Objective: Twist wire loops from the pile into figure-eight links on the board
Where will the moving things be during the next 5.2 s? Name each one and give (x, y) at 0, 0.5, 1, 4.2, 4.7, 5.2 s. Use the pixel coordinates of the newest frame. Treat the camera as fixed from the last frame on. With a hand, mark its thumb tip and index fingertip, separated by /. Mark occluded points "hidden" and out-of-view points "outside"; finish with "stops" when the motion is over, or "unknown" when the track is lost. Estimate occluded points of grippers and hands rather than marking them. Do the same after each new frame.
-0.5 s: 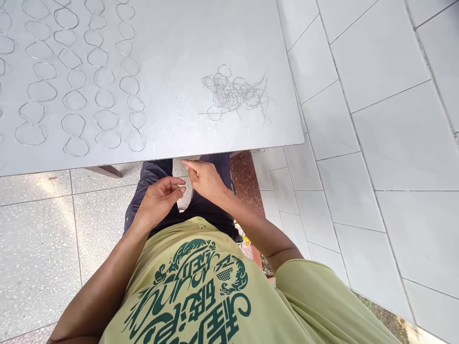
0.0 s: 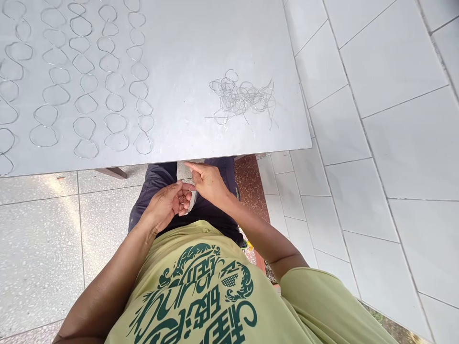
figure-eight wire link: (186, 183) (183, 183) (184, 182) outside stops
left hand: (188, 180)/(195, 189) (182, 179)/(186, 192) (183, 183)/(183, 182) unknown
right hand: (194, 172)/(181, 164) (191, 174)/(179, 168) (188, 172)/(178, 168) outside (249, 34)/(258, 36) (277, 98)/(288, 93)

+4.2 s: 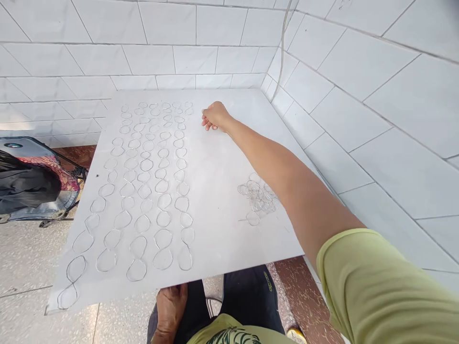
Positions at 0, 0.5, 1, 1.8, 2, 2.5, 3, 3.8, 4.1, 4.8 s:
tangled pile of wire loops: (258, 198) (258, 198) (258, 198) (258, 198) (258, 198) (258, 198) (277, 195) (274, 192) (267, 193) (269, 188)
right hand: (203, 113)/(203, 117) (271, 153)/(279, 154) (309, 192)/(320, 190) (309, 186)/(315, 189) (309, 182)/(314, 185) (304, 174)/(313, 180) (304, 165)/(315, 172) (307, 166)/(315, 168) (283, 191)/(295, 192) (285, 177)/(293, 179)

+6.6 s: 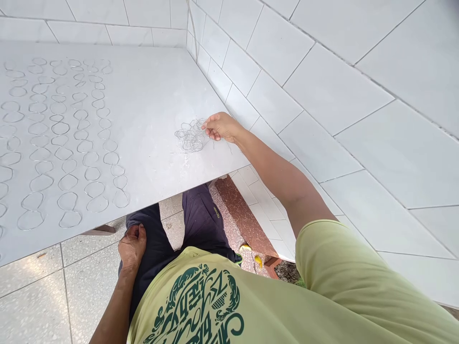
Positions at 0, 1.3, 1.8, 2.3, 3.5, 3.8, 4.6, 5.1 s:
figure-eight wire link: hidden (197, 125) (175, 132) (179, 123) (184, 140) (190, 133) (176, 133) (140, 127)
tangled pile of wire loops: (192, 137) (187, 149) (186, 150) (188, 156) stops
left hand: (141, 225)/(142, 233) (166, 186)/(167, 188) (167, 186)/(168, 189) (169, 185)/(170, 187) (208, 178)/(195, 159) (208, 179)/(197, 159) (204, 175)/(193, 160) (177, 185)/(176, 179)
right hand: (203, 129)/(206, 126) (196, 128)/(204, 132) (176, 135)/(179, 131) (173, 122)/(182, 123) (186, 141)/(191, 142) (190, 144)/(194, 142) (178, 129)/(189, 137) (148, 117)/(157, 124)

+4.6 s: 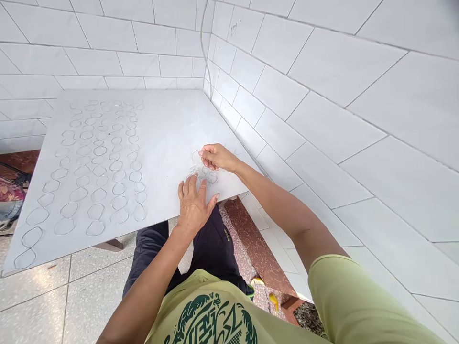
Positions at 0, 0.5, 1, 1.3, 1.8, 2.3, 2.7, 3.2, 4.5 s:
figure-eight wire link: (196, 158) (166, 151) (149, 129) (147, 127) (140, 121) (139, 113) (143, 113) (149, 112) (149, 112)
left hand: (216, 195)/(206, 180) (191, 202)/(190, 197) (192, 208)/(192, 199) (193, 208)/(193, 199) (194, 210)/(195, 199) (194, 212)/(198, 201) (193, 210)/(197, 201) (192, 204)/(194, 198) (192, 178)/(188, 173)
right hand: (195, 153)/(204, 160) (171, 143)/(177, 148) (154, 122)/(157, 127) (153, 134)/(151, 125) (145, 127)/(142, 121) (146, 122)/(142, 113) (167, 129)/(167, 127) (222, 147)/(224, 148) (223, 147)/(224, 150)

